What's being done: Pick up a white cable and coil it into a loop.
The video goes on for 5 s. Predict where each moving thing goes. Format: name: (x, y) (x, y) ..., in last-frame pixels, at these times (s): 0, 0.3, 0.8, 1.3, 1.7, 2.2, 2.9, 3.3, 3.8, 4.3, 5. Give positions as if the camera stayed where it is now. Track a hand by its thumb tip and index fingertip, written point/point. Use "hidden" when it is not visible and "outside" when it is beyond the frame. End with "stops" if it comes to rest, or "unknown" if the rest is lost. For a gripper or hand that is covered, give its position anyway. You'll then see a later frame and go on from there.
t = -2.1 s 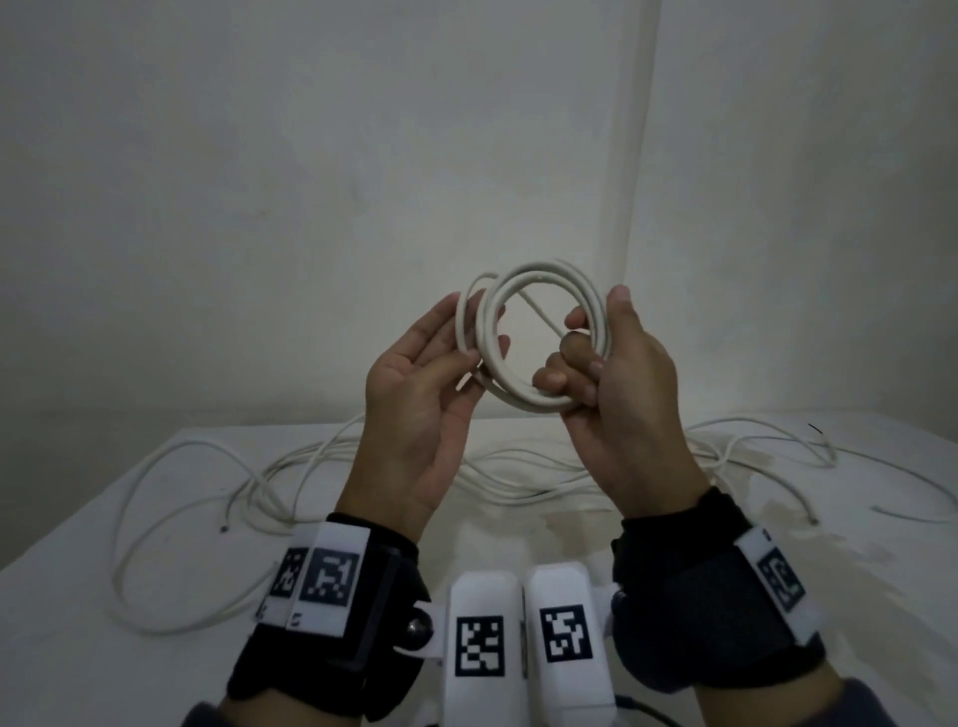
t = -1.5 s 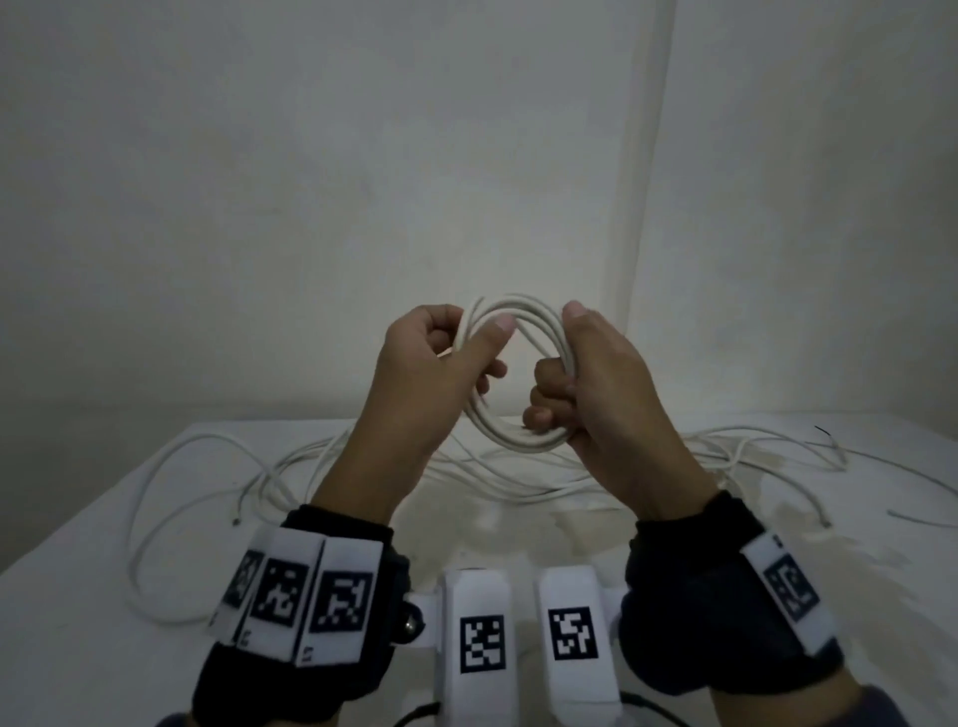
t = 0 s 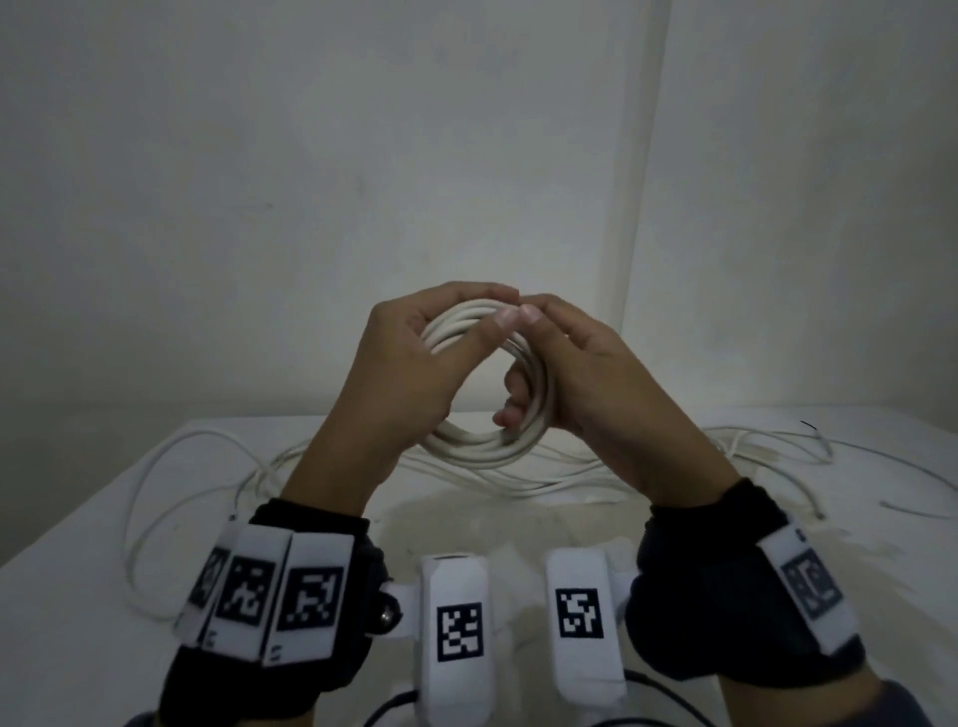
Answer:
coiled white cable: (485, 384) (475, 400) (465, 364) (466, 357) (451, 343) (480, 339) (573, 327) (549, 327) (550, 345) (538, 357) (508, 384)
left hand: (508, 315)/(517, 300) (520, 337)/(527, 326) (457, 274)/(471, 273) (417, 277)/(445, 275) (413, 255)/(426, 250) (436, 265)/(457, 257) (539, 384)/(552, 447) (563, 431)/(567, 453) (477, 328)/(472, 317) (487, 321)/(520, 280) (462, 296)/(522, 290)
right hand: (516, 307)/(481, 312) (530, 330)/(522, 335) (535, 316)/(508, 331) (517, 317)/(480, 289) (511, 309)/(474, 276) (541, 298)/(501, 321) (639, 259)/(619, 287) (622, 259)/(596, 287) (622, 276)/(587, 303) (586, 278)/(554, 309) (532, 294)/(502, 309)

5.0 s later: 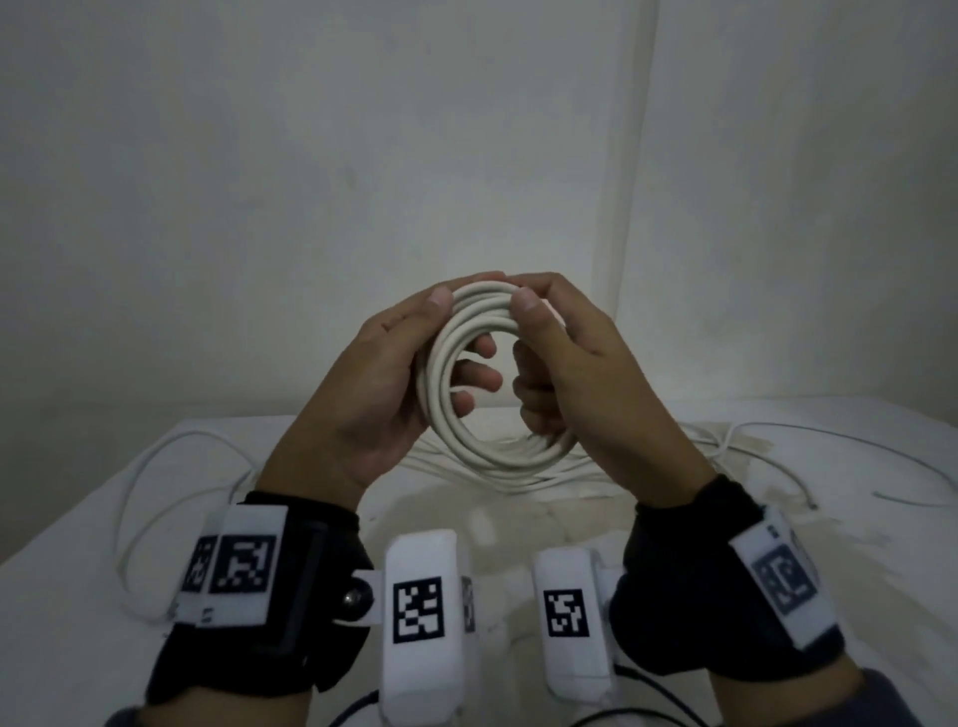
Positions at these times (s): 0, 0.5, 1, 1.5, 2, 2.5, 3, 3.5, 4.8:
coiled white cable: (498, 379) (483, 388) (427, 399) (446, 351) (462, 352) (436, 342) (431, 340) (424, 336) (527, 334)
left hand: (450, 291)/(510, 284) (469, 287)/(510, 287) (444, 282)/(466, 299) (382, 239)/(371, 295) (380, 257)/(391, 312) (334, 289)/(364, 337) (331, 278)/(366, 322) (317, 264)/(356, 320) (452, 286)/(501, 330)
right hand: (521, 287)/(491, 304) (501, 294)/(485, 324) (525, 317)/(522, 337) (512, 319)/(498, 324) (516, 298)/(479, 295) (518, 356)/(526, 325) (507, 344)/(514, 320) (507, 362)/(494, 331) (548, 277)/(542, 308)

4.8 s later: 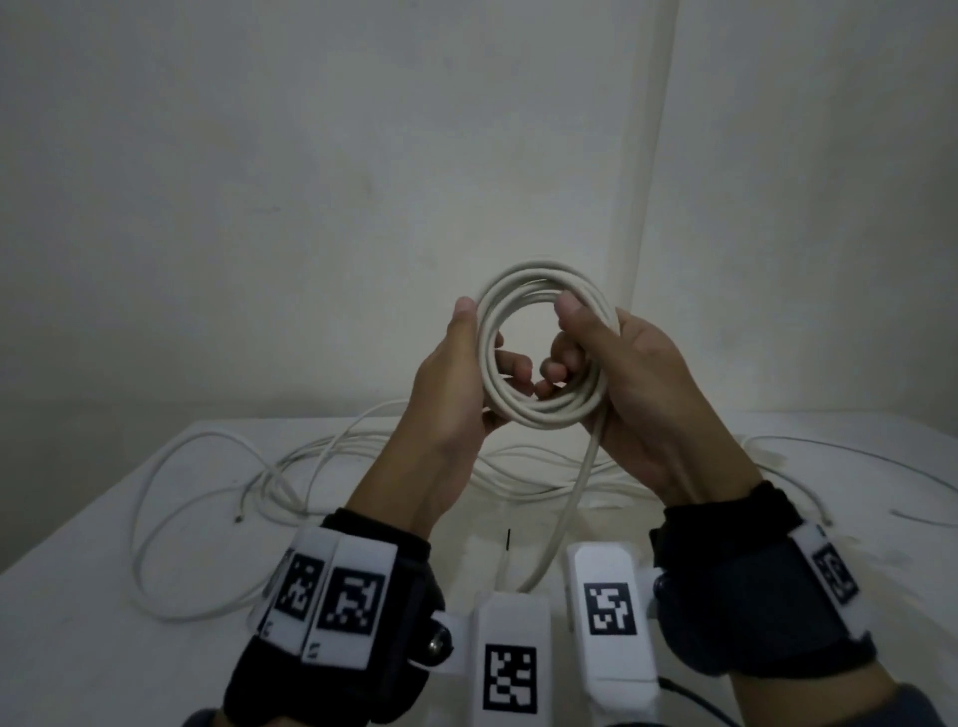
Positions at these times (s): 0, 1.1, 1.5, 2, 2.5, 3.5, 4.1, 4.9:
coiled white cable: (545, 345) (630, 316) (552, 354) (518, 388) (533, 397) (482, 410) (502, 424) (517, 464)
left hand: (471, 296)/(518, 339) (498, 363)/(497, 367) (460, 309)/(463, 281) (463, 321)/(474, 287) (496, 313)/(522, 300) (495, 362)/(504, 331) (519, 371)/(517, 357) (515, 417)/(508, 430)
right hand: (567, 289)/(560, 319) (692, 269)/(673, 308) (586, 294)/(585, 332) (527, 325)/(556, 364) (534, 322)/(542, 324) (498, 401)/(523, 317) (526, 374)/(521, 394) (514, 393)/(516, 427)

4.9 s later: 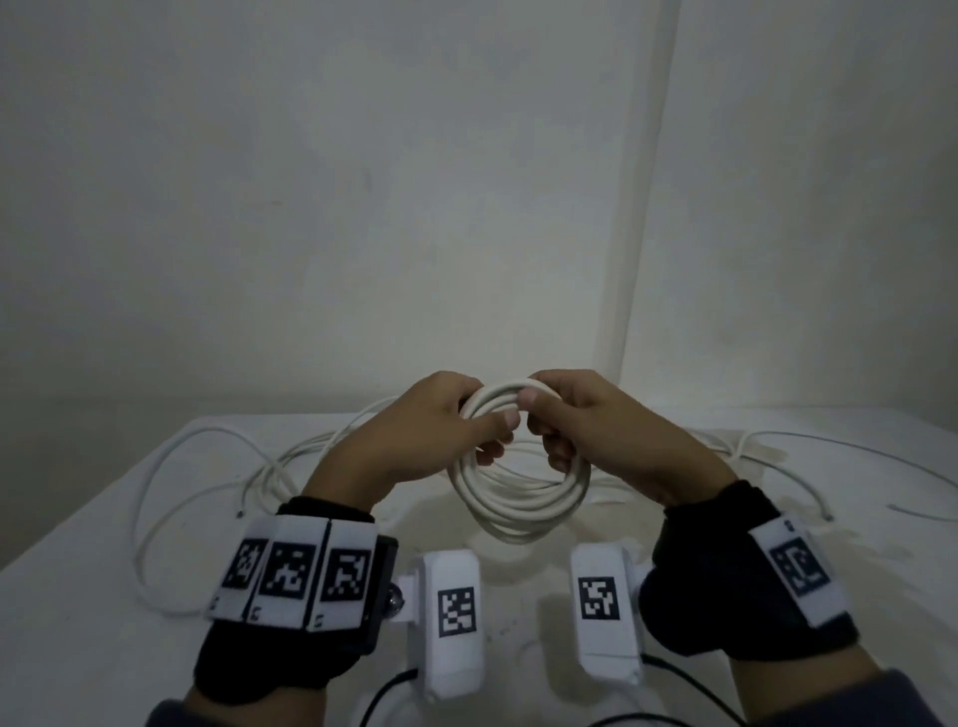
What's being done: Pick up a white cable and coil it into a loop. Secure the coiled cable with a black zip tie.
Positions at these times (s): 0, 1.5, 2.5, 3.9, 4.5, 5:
coiled white cable: (519, 459) (820, 585) (870, 629) (418, 627) (423, 636) (426, 630)
black zip tie: hidden hidden outside (453, 534) (448, 538) (450, 547)
left hand: (517, 411)/(510, 424) (793, 519)/(810, 532) (832, 558)/(859, 567) (405, 557)/(401, 571) (430, 520)/(430, 562) (413, 521)/(408, 569)
right hand: (516, 388)/(518, 421) outside outside (456, 522)/(461, 518) (436, 565)/(437, 548) (437, 572)/(431, 552)

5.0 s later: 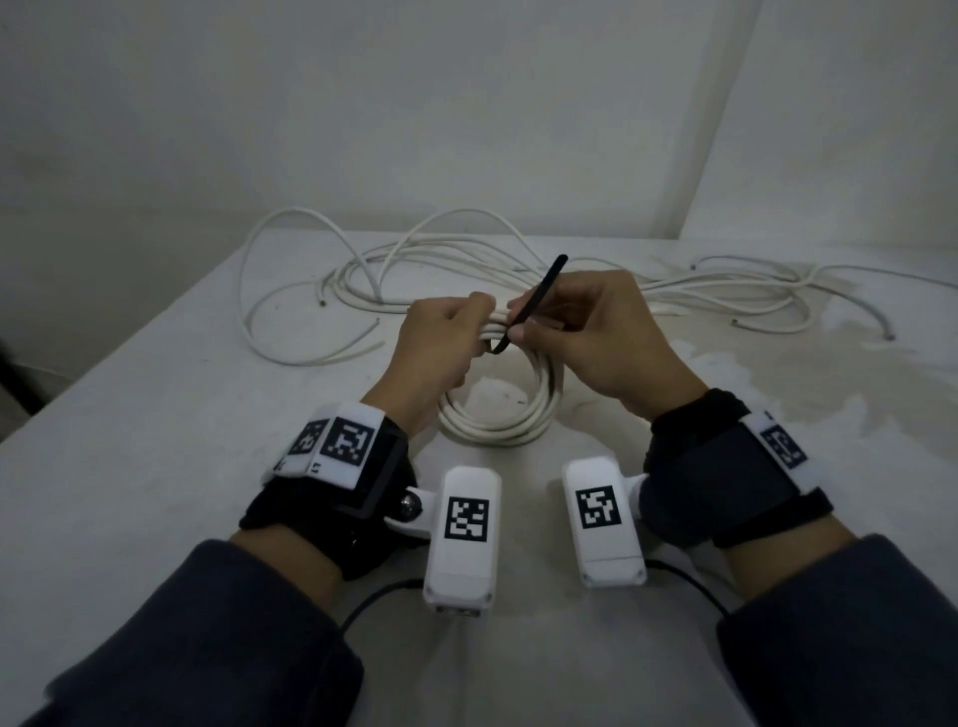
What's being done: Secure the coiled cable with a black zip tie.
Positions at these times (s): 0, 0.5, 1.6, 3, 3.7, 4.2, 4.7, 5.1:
coiled white cable: (500, 381) (498, 382) (500, 383) (501, 394) (528, 387) (525, 373) (528, 380) (529, 381)
left hand: (489, 294)/(485, 331) (488, 299)/(487, 330) (485, 300)/(471, 335) (503, 290)/(468, 325) (516, 306)/(518, 330) (502, 297)/(515, 320) (512, 296)/(532, 310) (513, 296)/(533, 314)
right hand: (512, 332)/(508, 313) (514, 334)/(508, 307) (510, 327)/(513, 317) (505, 323)/(512, 309) (517, 313)/(523, 303) (540, 286)/(549, 244) (521, 319)/(513, 280) (526, 323)/(514, 285)

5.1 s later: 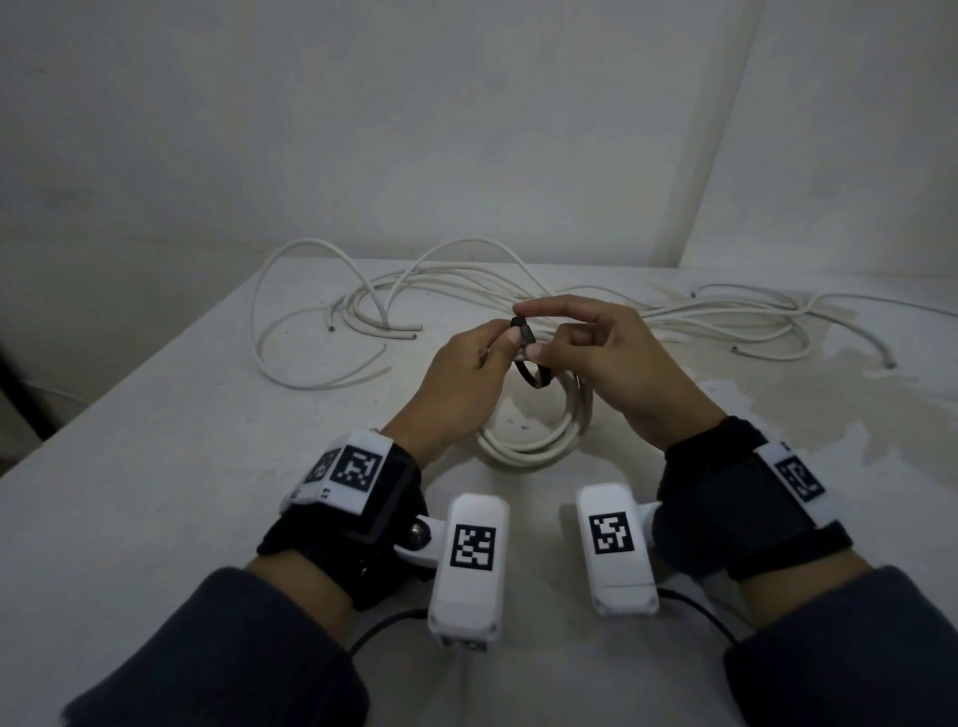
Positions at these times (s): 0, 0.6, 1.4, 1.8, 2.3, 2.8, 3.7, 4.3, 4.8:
coiled white cable: (533, 406) (532, 408) (530, 412) (530, 417) (538, 432) (547, 428) (533, 428) (535, 428) (619, 419)
black zip tie: (533, 351) (534, 348) (532, 338) (538, 334) (552, 366) (563, 342) (542, 334) (552, 334) (643, 324)
left hand: (517, 324)/(537, 341) (513, 324)/(537, 332) (519, 325)/(541, 338) (527, 327)/(550, 339) (537, 342)/(561, 357) (542, 340)/(564, 373) (542, 342)/(552, 364) (548, 348)/(540, 365) (636, 340)/(616, 352)
right hand: (530, 350)/(519, 313) (527, 346)/(516, 312) (526, 337)/(520, 309) (534, 341)/(537, 313) (546, 329)/(544, 332) (578, 280)/(580, 286) (537, 343)/(541, 350) (542, 318)/(538, 336) (636, 306)/(633, 323)

